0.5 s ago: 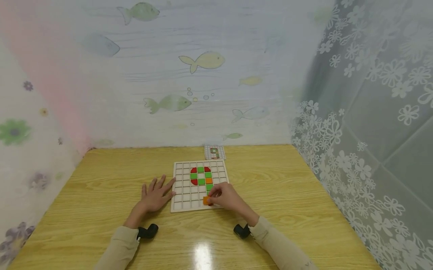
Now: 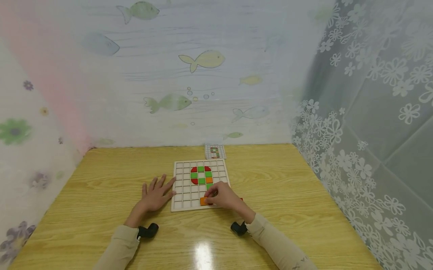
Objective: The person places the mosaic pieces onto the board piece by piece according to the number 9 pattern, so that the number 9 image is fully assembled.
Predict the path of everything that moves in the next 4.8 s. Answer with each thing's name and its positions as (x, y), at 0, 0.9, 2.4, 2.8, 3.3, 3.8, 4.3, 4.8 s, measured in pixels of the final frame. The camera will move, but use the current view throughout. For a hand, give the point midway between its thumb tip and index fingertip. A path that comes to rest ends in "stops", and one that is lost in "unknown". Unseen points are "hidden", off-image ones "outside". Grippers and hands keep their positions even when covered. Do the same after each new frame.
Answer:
right hand: (203, 200) (202, 201) (234, 197) (238, 200) stops

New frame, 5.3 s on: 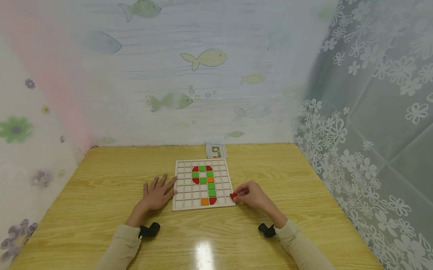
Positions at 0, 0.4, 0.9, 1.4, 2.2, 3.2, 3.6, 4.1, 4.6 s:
red quarter-circle mosaic tile: (233, 196) (229, 197) (222, 195) (209, 198) (198, 200) stops
right hand: (232, 197) (227, 199) (220, 197) (208, 199) (197, 200) stops

